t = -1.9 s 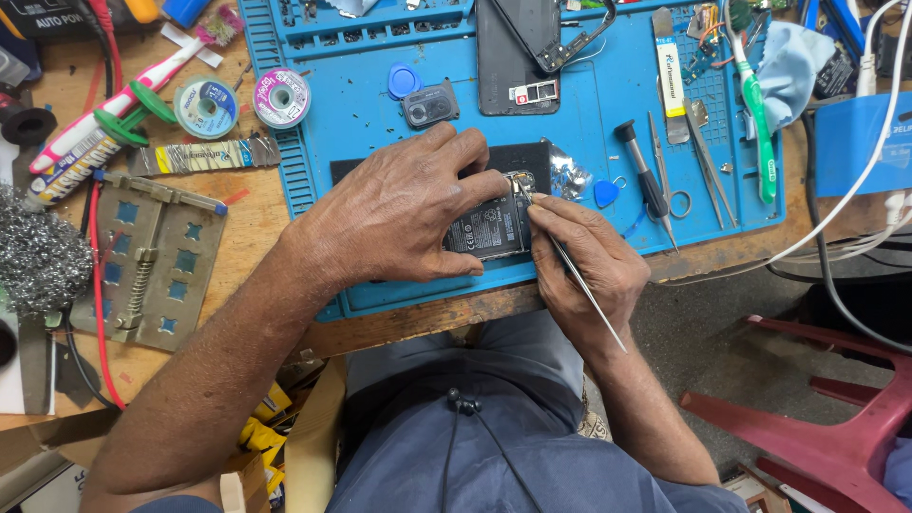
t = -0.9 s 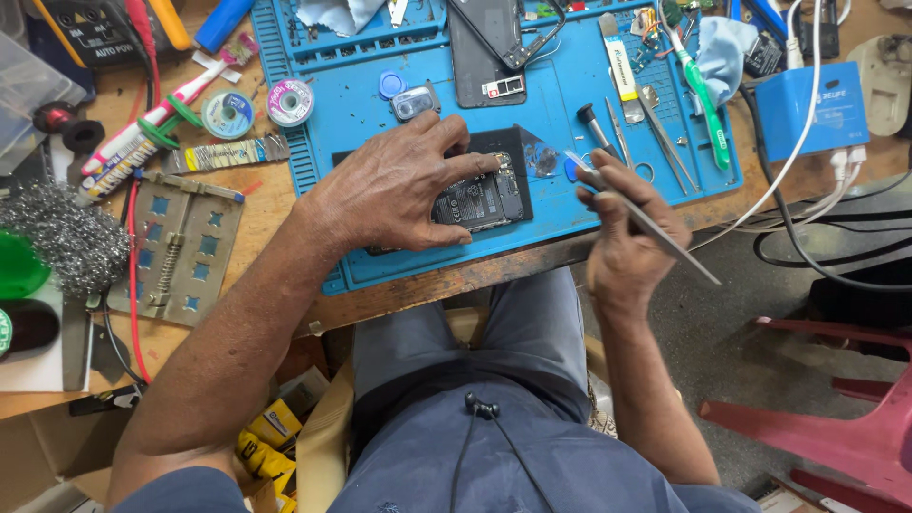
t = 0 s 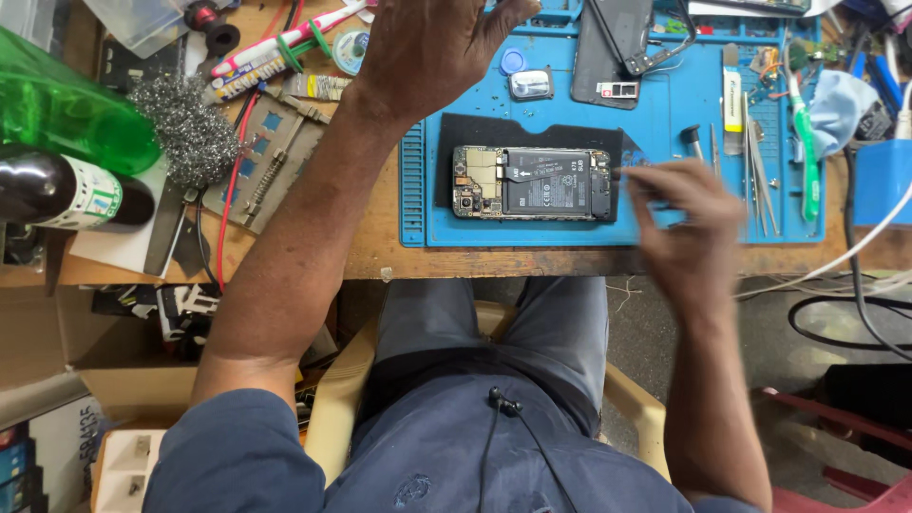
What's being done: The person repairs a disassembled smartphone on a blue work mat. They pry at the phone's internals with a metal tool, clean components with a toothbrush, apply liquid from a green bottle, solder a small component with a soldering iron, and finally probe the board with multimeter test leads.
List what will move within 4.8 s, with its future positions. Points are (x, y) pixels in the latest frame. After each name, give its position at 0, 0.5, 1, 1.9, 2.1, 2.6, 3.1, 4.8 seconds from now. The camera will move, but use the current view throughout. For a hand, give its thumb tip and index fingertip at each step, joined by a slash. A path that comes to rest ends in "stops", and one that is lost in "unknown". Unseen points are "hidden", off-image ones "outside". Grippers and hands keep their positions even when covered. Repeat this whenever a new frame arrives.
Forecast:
opened smartphone with exposed battery: (532, 184) (537, 185) (553, 185) stops
black flex ribbon cable: (549, 168) (530, 170) (572, 168) stops
right hand: (633, 186)/(631, 170) (548, 161)/(545, 158) (576, 156)/(573, 147) (605, 164)/(611, 160) (599, 179)/(602, 172) (595, 154)/(604, 151) (586, 176)/(599, 174) (628, 178)/(601, 154)

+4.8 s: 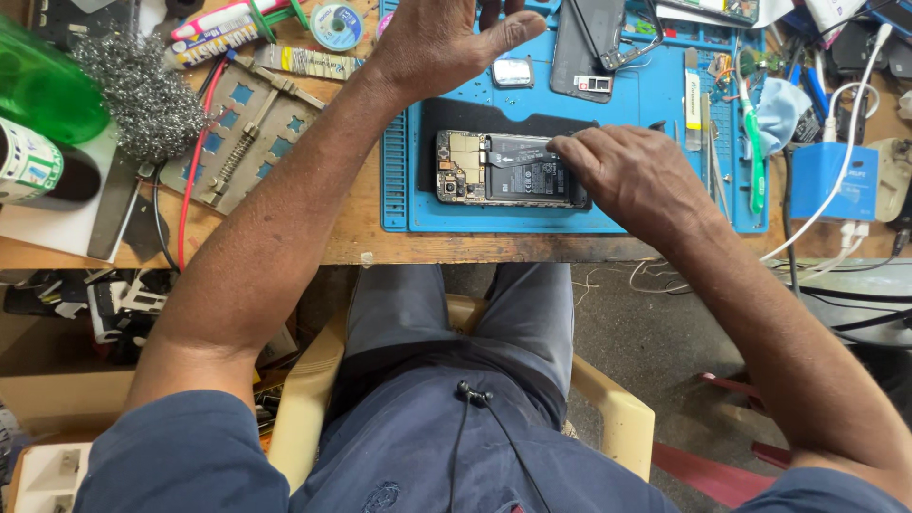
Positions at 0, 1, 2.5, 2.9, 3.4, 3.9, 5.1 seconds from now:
black flex ribbon cable: (530, 154) (597, 91) stops
left hand: (542, 29)/(516, 18) (527, 56)/(528, 42) (530, 102)/(540, 87) (534, 105)/(540, 89) (533, 114)/(541, 103) (534, 113)/(543, 94) (512, 138)/(515, 138)
right hand: (586, 162)/(561, 138) (609, 116)/(602, 101) (546, 213)/(543, 181) (551, 208)/(552, 196) (549, 216)/(559, 190) (549, 198)/(558, 193) (490, 210)/(486, 167)

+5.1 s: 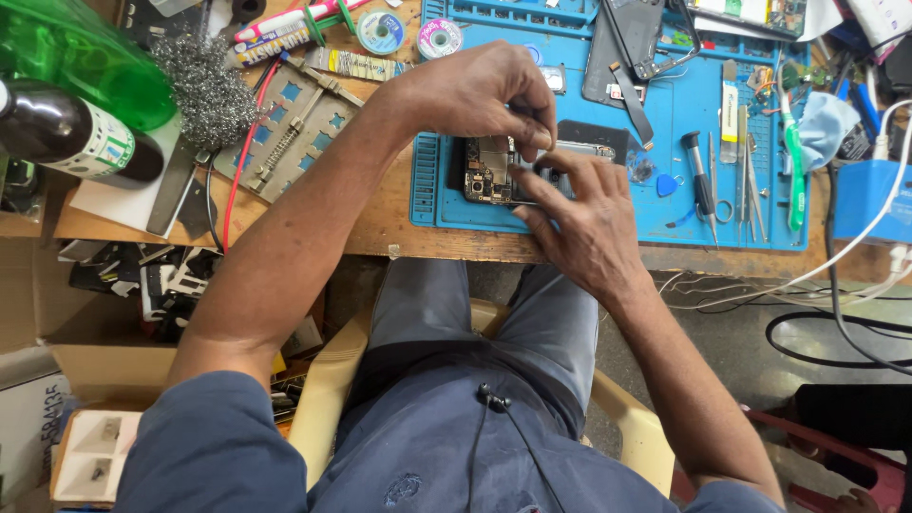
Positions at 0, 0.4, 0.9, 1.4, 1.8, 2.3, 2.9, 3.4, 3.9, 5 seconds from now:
opened smartphone with exposed battery: (539, 171) (536, 170) (536, 171) (537, 170) (539, 173) (559, 142) (548, 161) (538, 169) (538, 166) (544, 173)
left hand: (544, 143)/(546, 144) (524, 128)/(526, 130) (529, 99)/(532, 107) (388, 68)/outside (437, 113)/(436, 86) (505, 121)/(518, 96) (507, 158)/(511, 110) (503, 132)/(493, 131) (506, 127)/(502, 122) (520, 223)/(568, 165)
right hand: (518, 213)/(517, 172) (507, 221)/(503, 172) (504, 223)/(501, 172) (545, 215)/(569, 133) (556, 227)/(587, 136) (556, 202)/(621, 135) (601, 186)/(629, 136) (597, 183)/(616, 134) (578, 209)/(613, 155) (634, 211)/(651, 197)

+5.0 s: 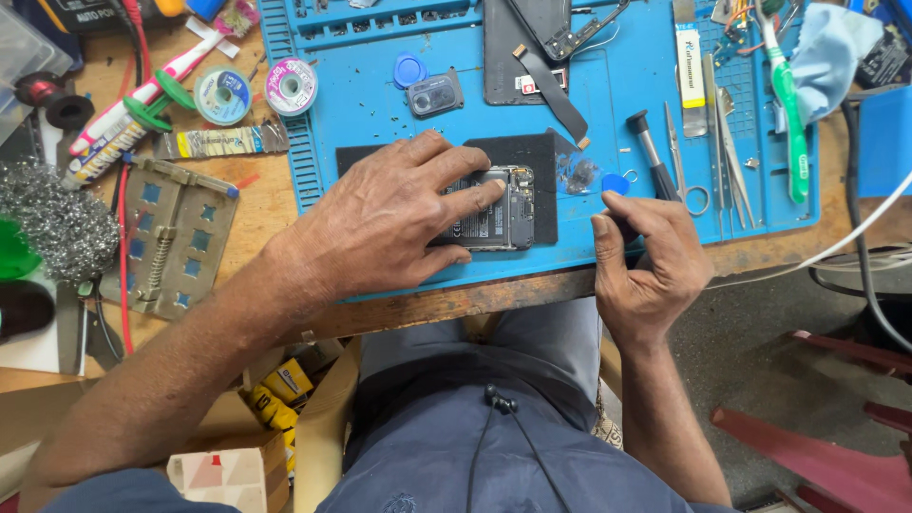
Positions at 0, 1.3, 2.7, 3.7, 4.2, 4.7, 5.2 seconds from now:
opened smartphone with exposed battery: (463, 211) (471, 206) (466, 210) (450, 227) (450, 227) (450, 227) (455, 215)
black precision screwdriver: (656, 168) (656, 168) (577, 203) (555, 196) (547, 204) (546, 212) (547, 228)
left hand: (460, 260)/(498, 184) (486, 245)/(506, 178) (485, 244)/(519, 190) (567, 201)/(609, 99) (560, 201)/(591, 103) (558, 197)/(600, 101) (495, 154)/(517, 154)
right hand: (597, 212)/(612, 196) (570, 218)/(549, 138) (576, 198)/(649, 154) (552, 171)/(574, 112) (561, 173)/(570, 122) (561, 176)/(577, 107) (565, 184)/(630, 97)

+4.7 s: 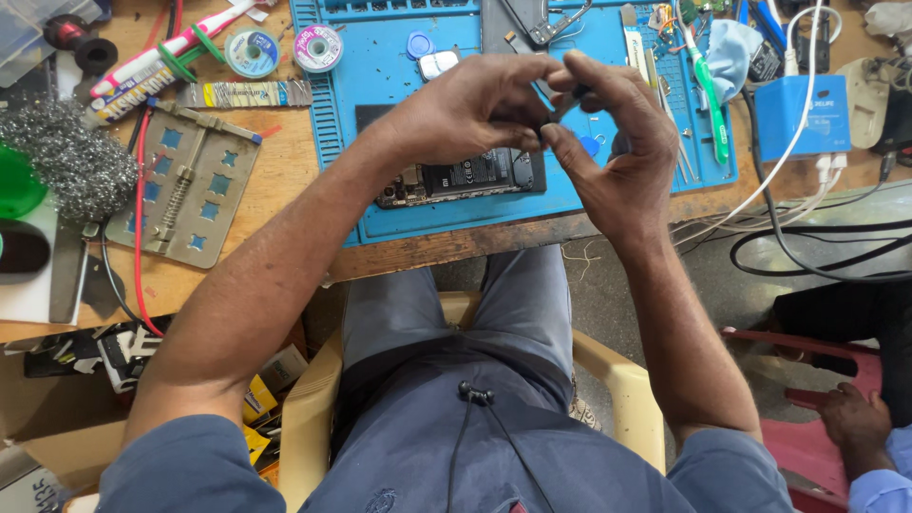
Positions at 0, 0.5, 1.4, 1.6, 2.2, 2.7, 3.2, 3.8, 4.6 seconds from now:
black precision screwdriver: (564, 104) (565, 120) (560, 122) (584, 115) (654, 127) (608, 139) stops
left hand: (546, 152)/(578, 69) (485, 129)/(504, 128) (516, 126)/(530, 110) (515, 117)/(519, 109) (498, 123)/(495, 91) (483, 198)/(492, 111) (478, 212)/(498, 116) stops
right hand: (548, 132)/(568, 58) (550, 142)/(606, 53) (539, 138)/(611, 42) (564, 132)/(662, 47) (643, 122)/(695, 111) (578, 166)/(577, 146) (521, 187)/(531, 161) (525, 191)/(511, 104) (520, 203)/(518, 119)

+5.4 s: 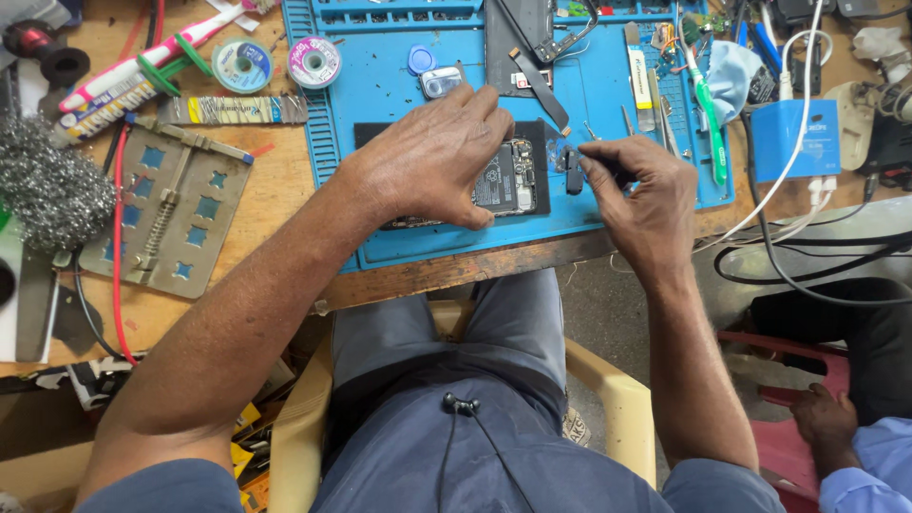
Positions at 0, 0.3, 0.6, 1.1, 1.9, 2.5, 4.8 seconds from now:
opened smartphone with exposed battery: (470, 182) (478, 186) (461, 184) (455, 179) (457, 183) (462, 181) (551, 221)
long metal tweezers: (663, 121) (663, 121) (663, 121) (663, 121) (681, 125) (734, 141) (641, 139)
left hand: (473, 219)/(486, 136) (471, 222)/(496, 135) (470, 227)/(502, 137) (489, 130)/(492, 106) (474, 216)/(478, 146) (464, 232)/(482, 137) outside
right hand: (587, 162)/(586, 146) (631, 140)/(632, 118) (667, 160)/(668, 146) (684, 158)/(694, 113) (673, 165)/(687, 143) (719, 121)/(716, 119) (566, 144)/(594, 118)

